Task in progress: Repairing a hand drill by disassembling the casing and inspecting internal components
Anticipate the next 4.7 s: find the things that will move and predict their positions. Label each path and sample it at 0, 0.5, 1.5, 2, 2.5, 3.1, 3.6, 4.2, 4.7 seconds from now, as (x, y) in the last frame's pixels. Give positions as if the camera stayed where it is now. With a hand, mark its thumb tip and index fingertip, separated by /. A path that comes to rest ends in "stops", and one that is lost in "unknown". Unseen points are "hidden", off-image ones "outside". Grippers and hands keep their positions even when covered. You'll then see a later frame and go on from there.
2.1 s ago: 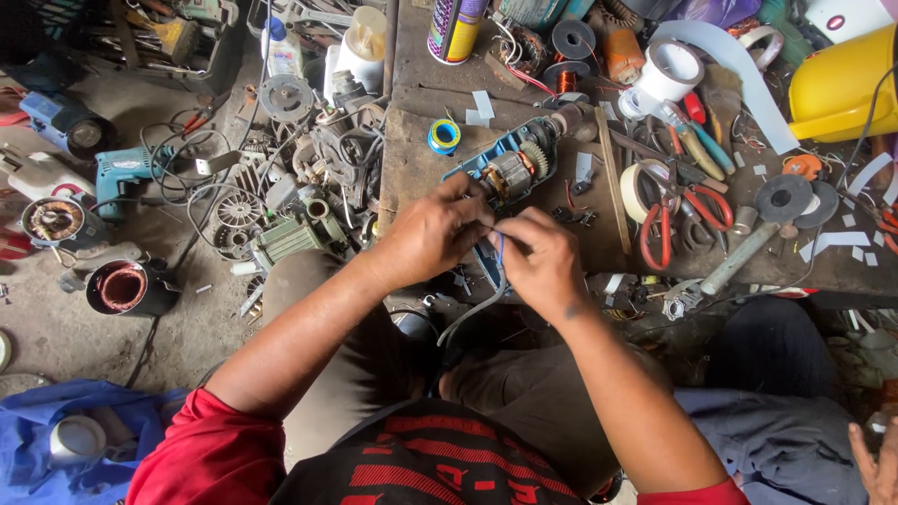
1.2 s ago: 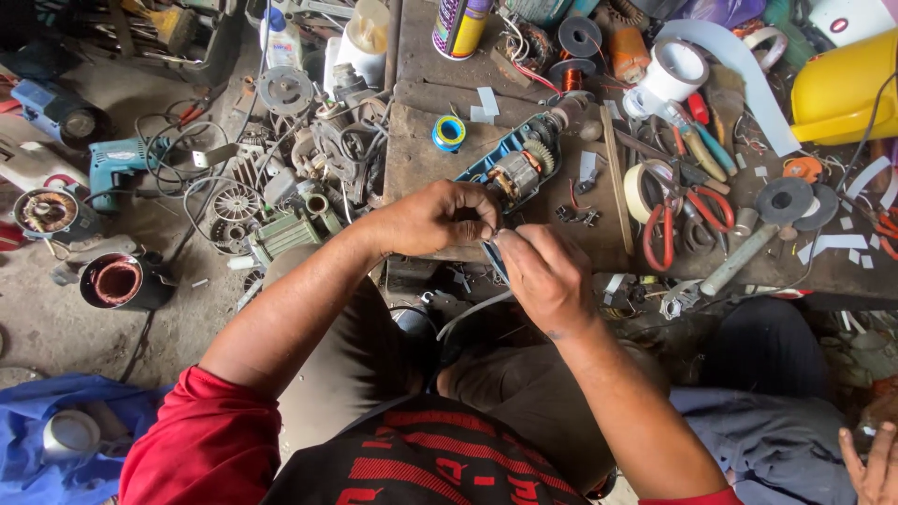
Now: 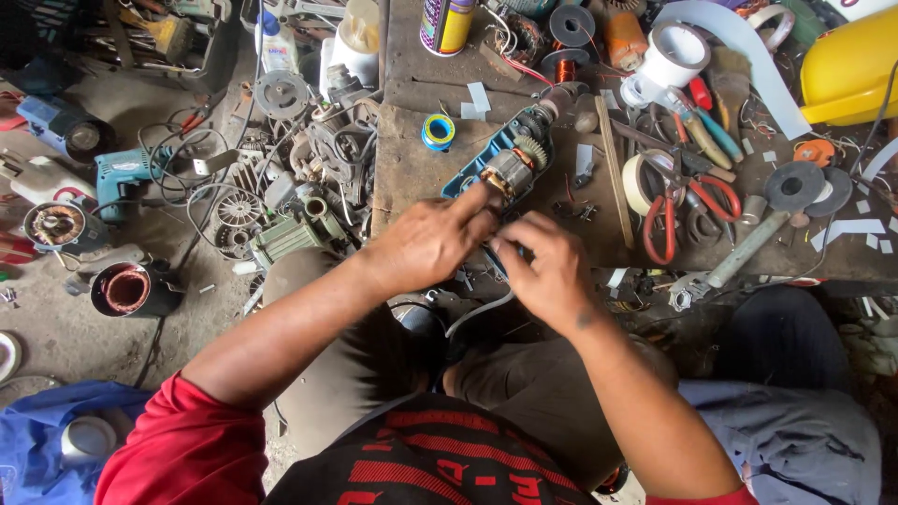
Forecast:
opened blue hand drill: (507, 173) (509, 173) (511, 170) (510, 172) (510, 171) (524, 174) (525, 180) (534, 176) (539, 176)
red-handled scissors: (679, 194) (679, 194) (679, 194) (679, 194) (679, 194) (679, 194) (683, 189) (698, 196) (688, 190)
grey power cord with blue wire: (491, 304) (489, 303) (487, 305) (490, 303) (491, 303) (527, 302) (530, 307) (542, 305) (565, 314)
left hand: (493, 216)/(492, 215) (495, 229)/(489, 224) (496, 232)/(496, 230) (494, 232)/(492, 222) (485, 219)/(492, 212) (498, 250)/(504, 237) (502, 244)/(507, 237) (518, 246)/(525, 243) (512, 264)/(524, 259)
right hand: (499, 242)/(495, 242) (502, 235)/(497, 238) (507, 236)/(509, 230) (510, 236)/(503, 228) (511, 241)/(507, 233) (661, 226)/(694, 196) (674, 226)/(698, 196) (794, 292)/(795, 284) (689, 227)/(701, 201)

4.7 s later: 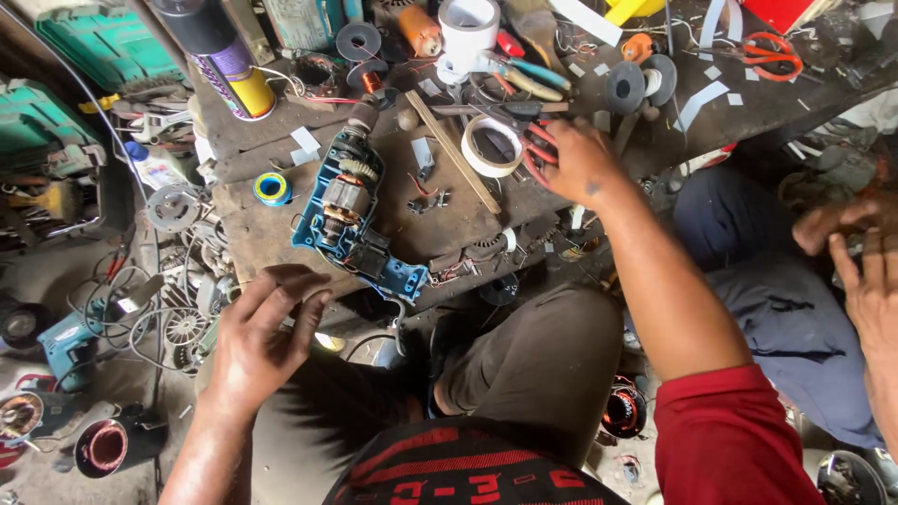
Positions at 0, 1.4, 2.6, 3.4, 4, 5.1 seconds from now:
red-handled scissors: (528, 137) (520, 196) (498, 237) (560, 217) hidden (553, 142)
cream masking tape roll: (492, 146) (487, 217) (459, 255) (458, 198) (462, 91) (462, 91)
small strip of masking tape: hidden hidden hidden (513, 138) (518, 158) (408, 283)
left hand: (327, 290)/(332, 282) (474, 249)/(468, 223) (438, 221)/(447, 227) (498, 129)/(497, 124) (521, 139)/(526, 128) (372, 271)/(374, 262)
right hand: (545, 169)/(545, 141) (502, 197)/(522, 187) (475, 251)/(489, 237) (556, 226)/(573, 212) (525, 179)/(527, 149) (410, 290)/(409, 283)

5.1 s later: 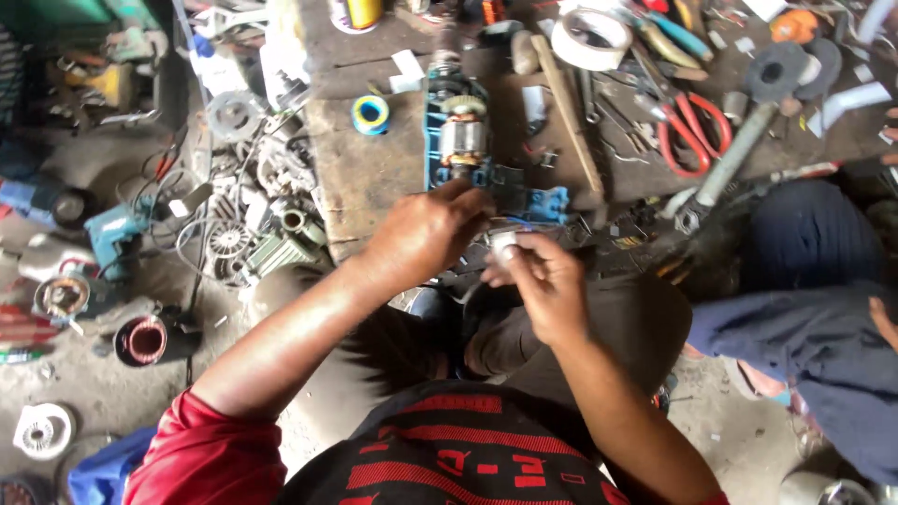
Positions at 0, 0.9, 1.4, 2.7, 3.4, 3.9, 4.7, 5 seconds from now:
small strip of masking tape: (504, 245) (497, 229) (498, 241) (501, 228) (501, 226) (504, 226) (495, 230) (510, 232)
left hand: (483, 228)/(486, 217) (495, 217)/(504, 213) (493, 238)/(498, 224) (491, 210)/(497, 213) (493, 230)/(494, 222) (484, 230)/(489, 218) (491, 238)/(492, 230) (498, 228)/(496, 224)
right hand: (506, 253)/(504, 245) (496, 232)/(494, 230) (510, 231)/(504, 241) (506, 230)/(504, 229) (507, 238)/(505, 202) (513, 228)/(510, 230) (509, 231)/(502, 229) (513, 230)/(512, 224)

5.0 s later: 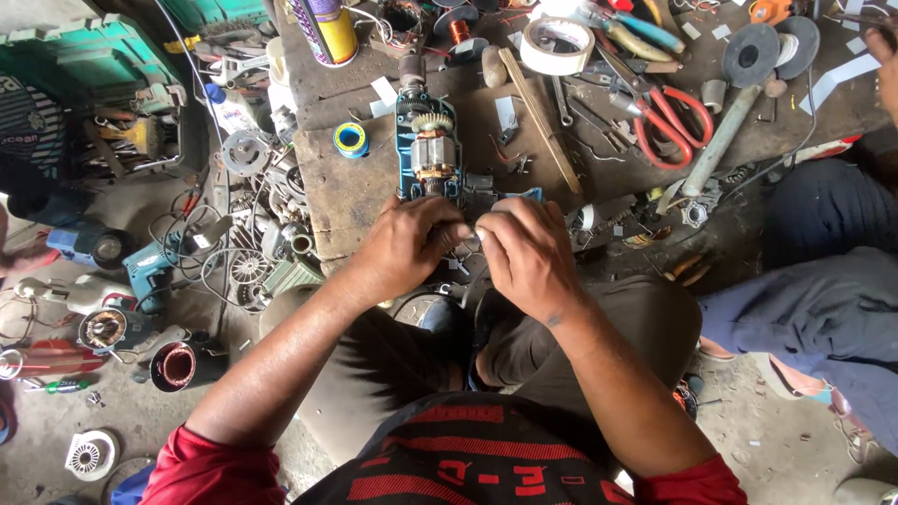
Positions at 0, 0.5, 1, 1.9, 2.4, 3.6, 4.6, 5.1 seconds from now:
opened blue hand drill: (432, 157) (432, 157) (435, 160) (423, 154) (421, 148) (420, 144) (412, 144) (428, 145)
grey power cord with blue wire: hidden hidden hidden (448, 266) (441, 254) (429, 240) (420, 242) (453, 240)
left hand: (466, 231)/(465, 226) (468, 245)/(465, 225) (460, 220)/(462, 218) (410, 229)/(406, 208) (410, 219)/(402, 197) (407, 206)/(406, 187) (400, 210)/(404, 187) (427, 215)/(433, 200)
right hand: (477, 231)/(477, 225) (474, 229)/(471, 227) (476, 228)/(471, 227) (466, 218)/(446, 219) (465, 216)/(430, 209) (441, 205)/(417, 203) (433, 198)/(424, 199) (477, 213)/(469, 203)

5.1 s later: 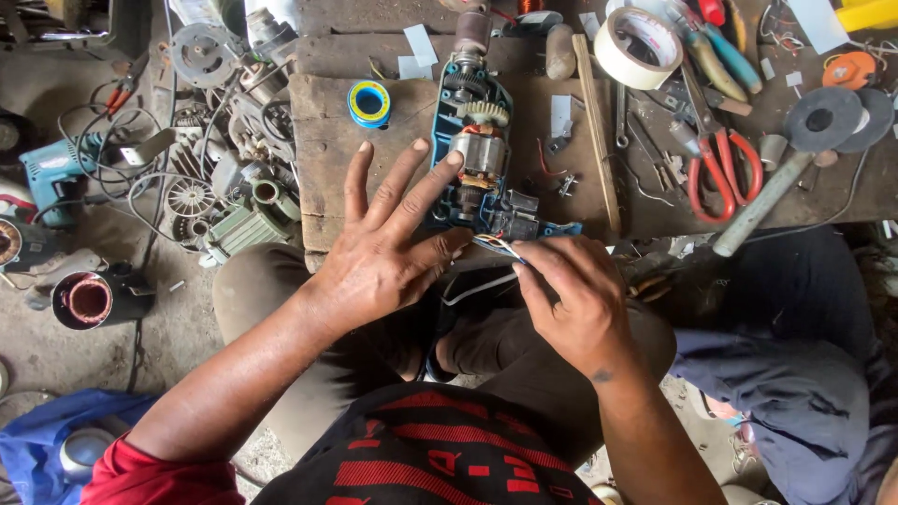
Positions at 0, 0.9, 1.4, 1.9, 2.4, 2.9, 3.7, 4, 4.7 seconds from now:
opened blue hand drill: (478, 160) (479, 164) (485, 168) (486, 163) (487, 169) (495, 172) (483, 168) (485, 165) (479, 170)
grey power cord with blue wire: (484, 286) (496, 300) (512, 294) (503, 287) (532, 316) (562, 326) (553, 313) (558, 319) (535, 316)
left hand: (459, 248)/(470, 230) (461, 266)/(492, 239) (495, 272)/(509, 241) (505, 257)/(508, 242) (510, 258)/(516, 257) (547, 269)/(528, 259) (534, 296)/(536, 276) (535, 299)/(555, 269) (483, 282)/(501, 276)
right hand: (519, 259)/(514, 245) (539, 267)/(516, 255) (511, 299)/(528, 281) (530, 277)/(536, 276) (561, 259)/(534, 242) (588, 276)/(593, 262) (569, 271)/(568, 258) (571, 275)/(568, 267) (590, 223)/(594, 206)

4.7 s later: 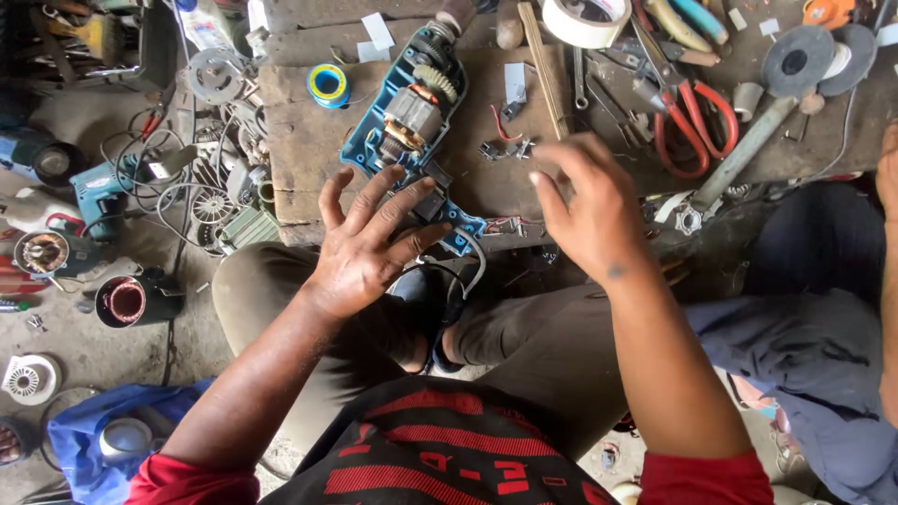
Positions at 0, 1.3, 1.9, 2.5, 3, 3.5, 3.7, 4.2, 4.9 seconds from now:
opened blue hand drill: (411, 123) (384, 116) (387, 117) (383, 118) (390, 109) (390, 114) (391, 115) (381, 117) (363, 126)
grey power cord with blue wire: (480, 264) (446, 247) (443, 267) (436, 270) (445, 273) (449, 272) (451, 272) (432, 281) (417, 271)
left hand: (427, 233)/(445, 227) (438, 238)/(428, 236) (433, 253)/(424, 227) (423, 255)/(420, 228) (426, 255)/(422, 229) (428, 257)/(429, 232) (429, 254)/(430, 231) (421, 254)/(421, 232) (401, 253)/(401, 234)
right hand: (536, 175)/(536, 156) (454, 219)/(440, 217) (450, 228)/(452, 213) (433, 247)/(438, 238) (447, 238)/(436, 234) (462, 223)/(451, 216) (460, 225)/(457, 217) (432, 241)/(437, 235) (432, 240)/(419, 238)

